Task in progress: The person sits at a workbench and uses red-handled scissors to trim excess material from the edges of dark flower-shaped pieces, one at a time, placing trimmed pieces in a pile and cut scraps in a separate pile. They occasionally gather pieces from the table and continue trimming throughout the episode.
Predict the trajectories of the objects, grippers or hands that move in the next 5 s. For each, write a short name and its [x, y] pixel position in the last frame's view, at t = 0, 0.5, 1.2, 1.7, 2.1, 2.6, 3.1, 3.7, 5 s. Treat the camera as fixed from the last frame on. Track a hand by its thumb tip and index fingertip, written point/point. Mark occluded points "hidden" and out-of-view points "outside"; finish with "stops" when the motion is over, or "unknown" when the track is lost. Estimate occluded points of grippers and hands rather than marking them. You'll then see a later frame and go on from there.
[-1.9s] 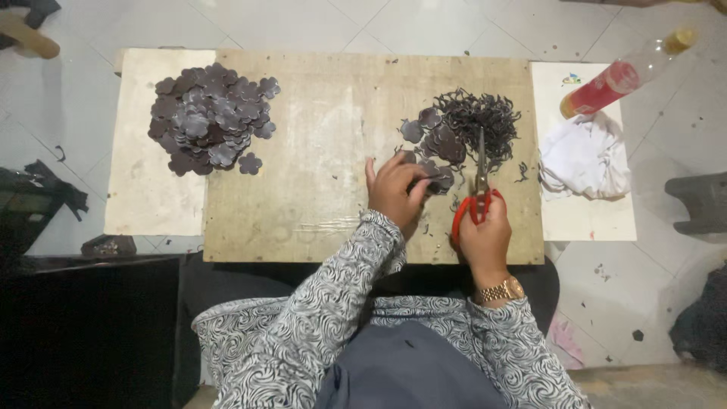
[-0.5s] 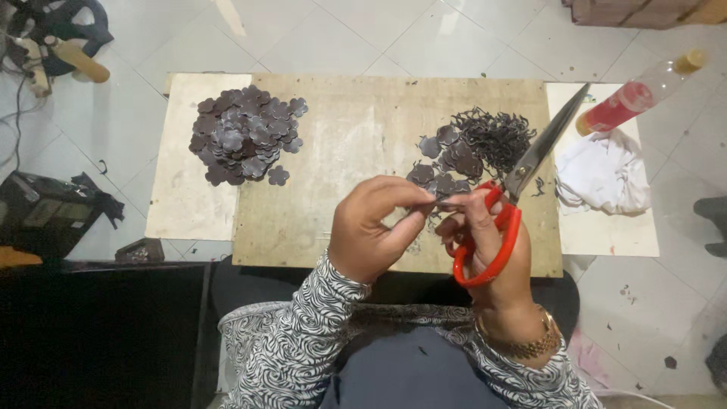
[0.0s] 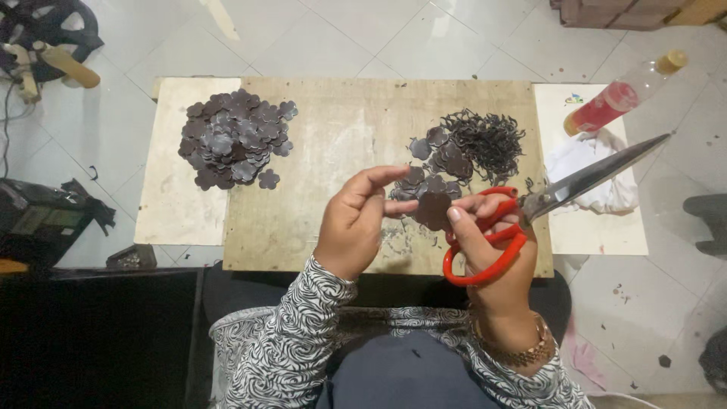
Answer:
red-handled scissors: [528, 209] [470, 203] [416, 240] [419, 237] [416, 236] [415, 236] [411, 233] stops
dark flower-shaped piece: [434, 210] [394, 177] [399, 184] [404, 183] [402, 184] [402, 189] [395, 185] stops
left hand: [386, 188]/[404, 176] [385, 182]/[385, 176] [397, 193]/[389, 190] [403, 191]/[395, 193] [401, 195]/[393, 197] [403, 196]/[394, 200] [394, 193]/[388, 198] [386, 193]/[381, 193] [389, 197]/[383, 196]
right hand: [457, 214]/[478, 211] [425, 224]/[438, 211] [404, 266]/[389, 250] [412, 255]/[396, 256] [408, 255]/[391, 256] [411, 247]/[388, 255] [407, 242]/[395, 263] [403, 245]/[398, 263] [401, 247]/[397, 261]

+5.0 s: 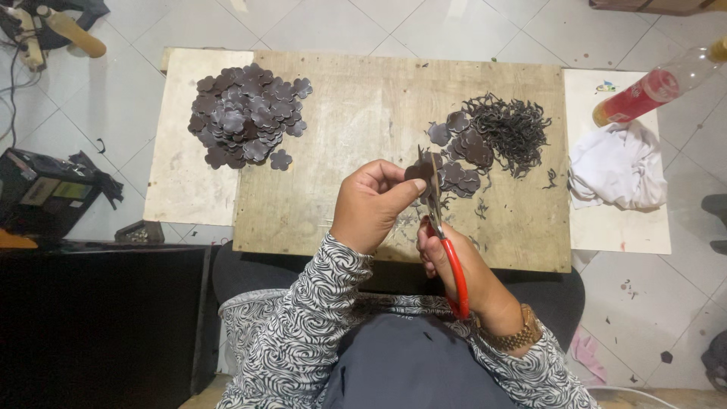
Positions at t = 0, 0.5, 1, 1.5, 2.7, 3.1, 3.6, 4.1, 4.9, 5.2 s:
red-handled scissors: [436, 225] [438, 223] [441, 226] [441, 223] [445, 221] stops
dark flower-shaped piece: [421, 176] [425, 172] [432, 180] [432, 173] stops
left hand: [418, 184]/[411, 183] [420, 183]/[417, 179] [426, 186]/[420, 182] [428, 182]/[421, 180] [430, 179]/[425, 175] stops
right hand: [430, 238]/[423, 251] [432, 236]/[422, 247] [438, 240]/[421, 244] [437, 234]/[423, 245] [437, 230]/[425, 239] stops

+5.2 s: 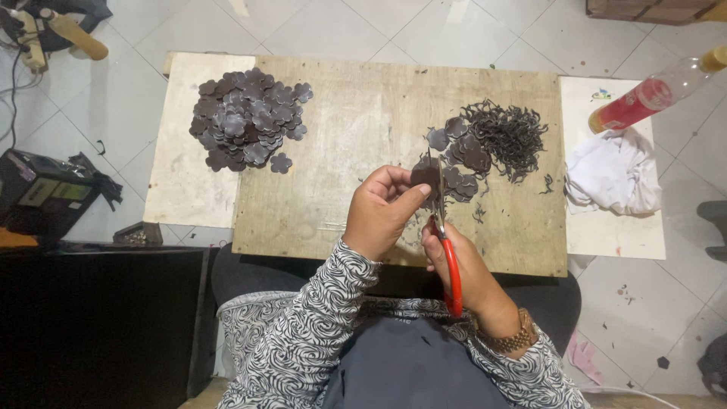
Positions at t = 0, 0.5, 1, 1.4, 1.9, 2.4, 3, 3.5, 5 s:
dark flower-shaped piece: [425, 181] [430, 188] [428, 188] [429, 188] [430, 189] [429, 187] [432, 196] [434, 198] [434, 204]
left hand: [425, 189]/[420, 183] [429, 196]/[421, 190] [427, 195]/[418, 191] [429, 195]/[420, 190] [431, 195]/[423, 194] [431, 190]/[426, 191] [434, 200]/[432, 202] [434, 203]/[434, 204] [434, 208]/[432, 211]
right hand: [428, 237]/[421, 241] [435, 251]/[422, 247] [443, 252]/[422, 251] [441, 248]/[426, 253] [443, 248]/[425, 253] [444, 249]/[421, 252] [449, 258]/[418, 252] [451, 254]/[424, 257] [441, 250]/[424, 259]

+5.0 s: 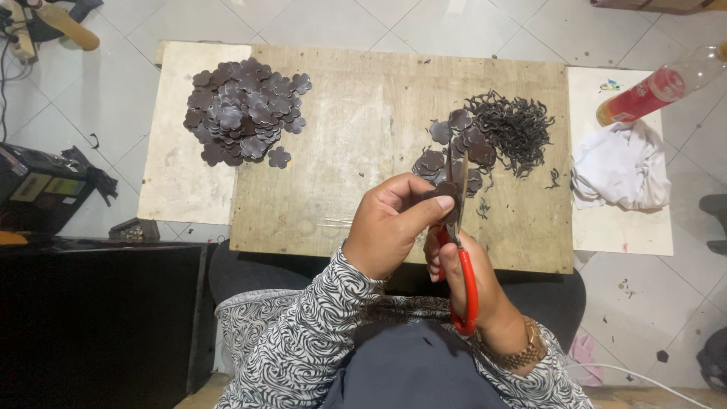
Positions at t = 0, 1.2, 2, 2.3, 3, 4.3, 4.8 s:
dark flower-shaped piece: [444, 198] [438, 191] [426, 180] stops
left hand: [443, 202]/[442, 206] [436, 189]/[439, 191] [429, 181]/[430, 184] [424, 179]/[426, 179] [433, 185]/[432, 191] [433, 184]/[433, 192] [426, 181]/[431, 185]

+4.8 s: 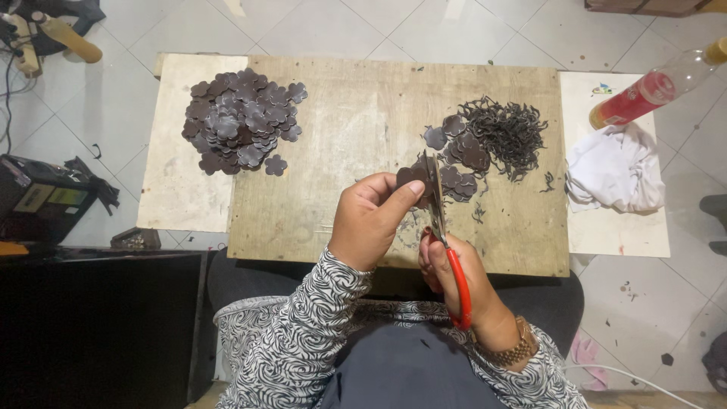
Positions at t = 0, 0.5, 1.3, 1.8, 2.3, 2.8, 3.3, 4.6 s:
right hand: [437, 244]/[429, 265] [432, 244]/[424, 270] [436, 248]/[427, 266] [439, 248]/[430, 266] [441, 250]/[435, 268] [436, 252]/[433, 271] [436, 250]/[429, 269] [440, 260]/[424, 267]

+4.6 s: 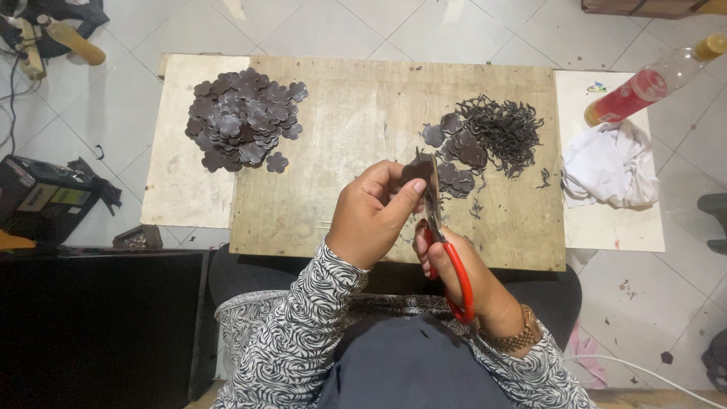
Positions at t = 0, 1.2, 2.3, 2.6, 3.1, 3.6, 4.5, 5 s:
dark flower-shaped piece: [417, 177] [423, 179] [433, 193] [434, 190] [419, 189] [416, 190] [408, 184] [401, 179]
left hand: [420, 184]/[419, 188] [425, 189]/[426, 187] [430, 196]/[432, 198] [435, 191]/[433, 200] [414, 178]/[419, 185] [412, 181]/[418, 189] [415, 189]/[414, 179] [408, 183]/[408, 175]

